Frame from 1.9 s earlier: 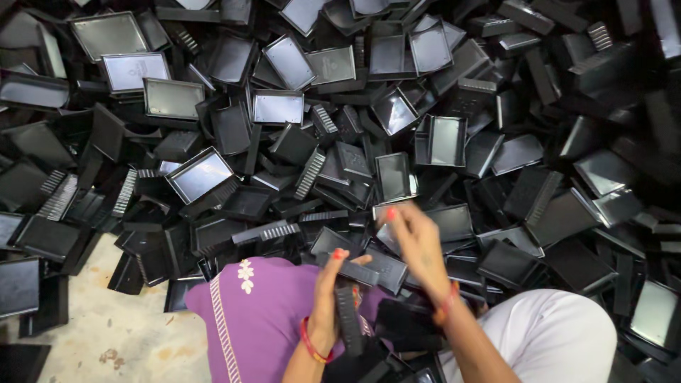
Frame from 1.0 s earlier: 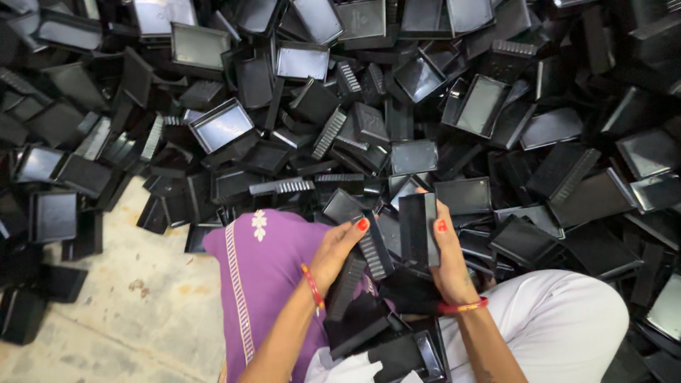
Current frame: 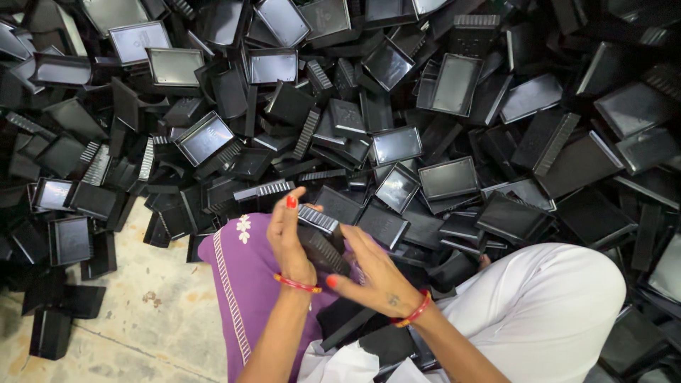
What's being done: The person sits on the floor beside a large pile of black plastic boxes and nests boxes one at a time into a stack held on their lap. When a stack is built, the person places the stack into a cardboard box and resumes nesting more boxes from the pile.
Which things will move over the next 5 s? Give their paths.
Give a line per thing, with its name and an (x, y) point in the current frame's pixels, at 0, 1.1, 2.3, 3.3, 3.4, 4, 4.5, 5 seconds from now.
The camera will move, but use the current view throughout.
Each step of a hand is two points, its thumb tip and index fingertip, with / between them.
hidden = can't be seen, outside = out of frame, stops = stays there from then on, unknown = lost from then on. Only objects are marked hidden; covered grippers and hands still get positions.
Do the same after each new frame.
stack of black plastic boxes: (321, 245) (344, 273) (347, 308) (337, 243) (334, 235) hidden hidden hidden
black ribbed plastic box half: (381, 224) (345, 215) (372, 246) (317, 221) hidden hidden hidden hidden
black plastic box half: (397, 145) (391, 148) (393, 241) hidden hidden hidden hidden hidden
left hand: (296, 203)/(312, 195) (342, 218)/(364, 215) (375, 254)/(381, 242) (310, 226)/(306, 195) (335, 232)/(312, 195) (295, 260)/(317, 236) (303, 262)/(330, 246) (328, 211)/(349, 202)
right hand: (335, 274)/(341, 228) (381, 158)/(384, 127) (382, 229)/(371, 204) (339, 279)/(345, 214) (335, 276)/(342, 214) outside (377, 228)/(382, 196) (343, 250)/(337, 226)

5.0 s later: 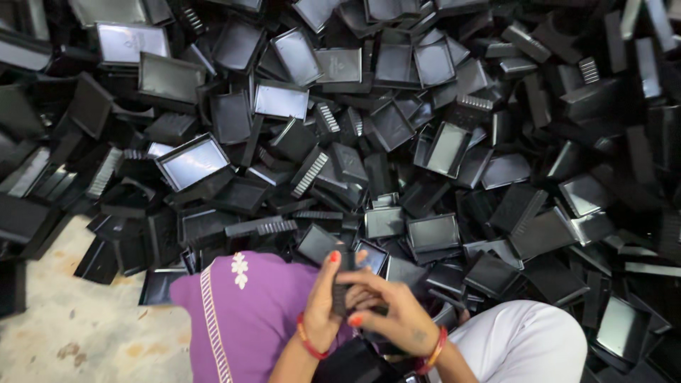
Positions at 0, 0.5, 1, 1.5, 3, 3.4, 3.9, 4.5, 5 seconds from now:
stack of black plastic boxes: (343, 281) (335, 285) (345, 299) (345, 295) (346, 335) (333, 321) (333, 319) (340, 355) (339, 357)
black plastic box half: hidden (386, 183) (357, 295) (359, 295) hidden hidden hidden hidden hidden
black ribbed plastic box half: hidden hidden hidden hidden (351, 269) (344, 279) (341, 276) (355, 301) (365, 307)
black plastic box half: hidden hidden hidden hidden hidden hidden (297, 146) (388, 288) (401, 297)
left hand: (333, 258)/(352, 250) (306, 261)/(334, 244) (321, 269)/(344, 251) (318, 267)/(341, 249) (344, 278)/(345, 258) (329, 270)/(343, 260) (317, 264)/(344, 258) (350, 289)/(368, 276) (360, 296)/(375, 292)
right hand: (356, 304)/(349, 277) (380, 186)/(387, 184) (344, 306)/(364, 254) (361, 277)/(360, 247) (355, 269)/(354, 261) (341, 142)/(346, 114) (289, 162)/(284, 143) (387, 278)/(383, 250) (402, 284)/(388, 256)

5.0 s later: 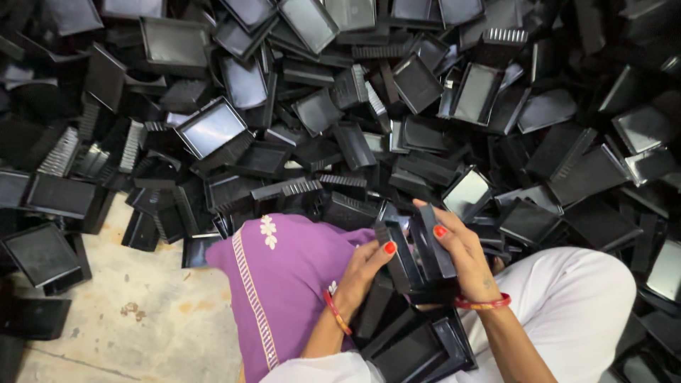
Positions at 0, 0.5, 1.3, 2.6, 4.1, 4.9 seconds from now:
stack of black plastic boxes: (375, 303) (379, 305) (376, 274) (375, 271) (378, 318) (372, 366)
black ribbed plastic box half: (397, 257) (400, 258) (376, 255) hidden hidden hidden
black plastic box half: (434, 245) (413, 256) hidden hidden hidden hidden
black ribbed plastic box half: hidden hidden hidden (378, 208) (389, 255) (411, 301)
black plastic box half: hidden hidden hidden hidden (461, 265) (425, 298)
left hand: (392, 247)/(406, 243) (397, 250)/(408, 242) (353, 237)/(369, 229) (341, 234)/(344, 211) (390, 271)/(389, 230) (421, 318)/(415, 282)
right hand: (435, 232)/(418, 206) (412, 246)/(404, 219) (375, 302)/(386, 247) (375, 199)/(374, 177) (471, 249)/(440, 217) (417, 281)/(399, 248)

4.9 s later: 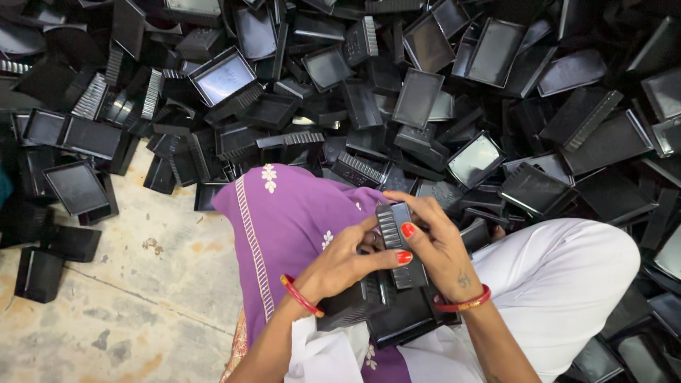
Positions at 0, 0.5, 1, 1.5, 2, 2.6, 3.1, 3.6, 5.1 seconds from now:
stack of black plastic boxes: (351, 300) (353, 301) (356, 302) (355, 301) (350, 240) (363, 215) hidden hidden hidden
black ribbed plastic box half: (395, 247) (399, 241) (402, 244) (400, 240) (360, 217) hidden hidden hidden hidden
left hand: (400, 260)/(403, 231) (395, 253)/(391, 220) (400, 256)/(391, 223) (398, 251)/(398, 222) (319, 197)/(349, 184) (308, 202)/(329, 178) (341, 227)/(363, 212) (350, 236)/(362, 226) (328, 166)/(374, 172)
right hand: (402, 228)/(390, 198) (411, 221)/(392, 196) (410, 224)/(399, 199) (412, 222)/(407, 184) (367, 271)/(374, 212) (357, 254)/(382, 192) outside (359, 180)/(362, 146) (374, 202)/(386, 150)

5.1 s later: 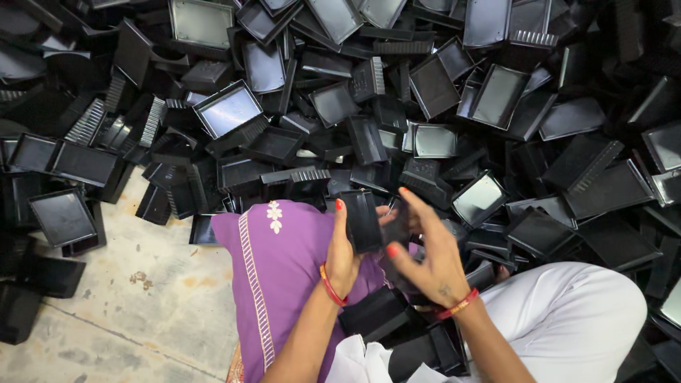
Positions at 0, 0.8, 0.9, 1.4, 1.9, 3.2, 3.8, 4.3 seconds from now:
stack of black plastic boxes: (361, 221) (369, 221) (371, 226) (395, 231) (366, 271) (368, 287) (373, 289) (375, 291)
black ribbed plastic box half: (425, 181) (425, 181) (425, 181) (424, 171) (428, 214) (395, 233) (395, 236) (400, 239)
black plastic box half: hidden hidden hidden hidden hidden (442, 225) (423, 239) (413, 240)
left hand: (337, 204)/(383, 210) (367, 213)/(369, 196) (382, 225)/(382, 212) (386, 226)/(384, 210) (371, 224)/(392, 215) (380, 229)/(400, 235) (382, 235)/(395, 238) (395, 238)/(409, 227)
right hand: (389, 249)/(401, 192) (375, 214)/(373, 185) (378, 206)/(379, 190) (405, 175)/(420, 166) (445, 178)/(431, 157) (450, 208)/(437, 189) (428, 219)/(419, 205) (412, 225)/(403, 204)

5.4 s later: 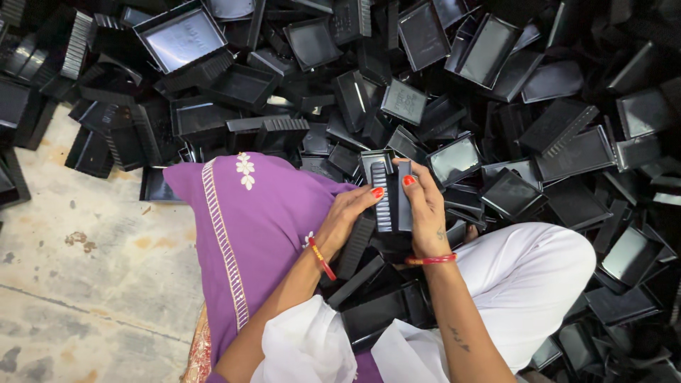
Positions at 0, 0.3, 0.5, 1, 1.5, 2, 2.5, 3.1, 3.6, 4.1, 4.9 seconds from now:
stack of black plastic boxes: (355, 246) (359, 246) (358, 251) (347, 231) (360, 216) (340, 227) (358, 242) (351, 228) (347, 222) (352, 207) (358, 240)
black ribbed plastic box half: (381, 197) (387, 199) (386, 204) (370, 208) (362, 194) hidden hidden hidden hidden hidden hidden
black plastic box half: (403, 196) (395, 198) (395, 204) (377, 207) hidden hidden hidden hidden hidden hidden hidden
left hand: (376, 192)/(393, 191) (380, 195)/(393, 186) (381, 197)/(393, 186) (326, 172)/(365, 166) (342, 187)/(363, 170) (308, 174)/(330, 183) (354, 180)/(367, 162) (341, 174)/(365, 164) (347, 182)/(349, 160) (351, 149)/(375, 142) (346, 175)/(367, 165)
right hand: (408, 180)/(397, 164) (395, 183)/(390, 166) (396, 183)/(384, 169) (385, 219)/(399, 178) (351, 247)/(376, 194) (381, 200)/(385, 176) (385, 212)/(392, 199) (337, 67)/(348, 7) (367, 79)/(354, 60) outside (414, 135)/(409, 122)

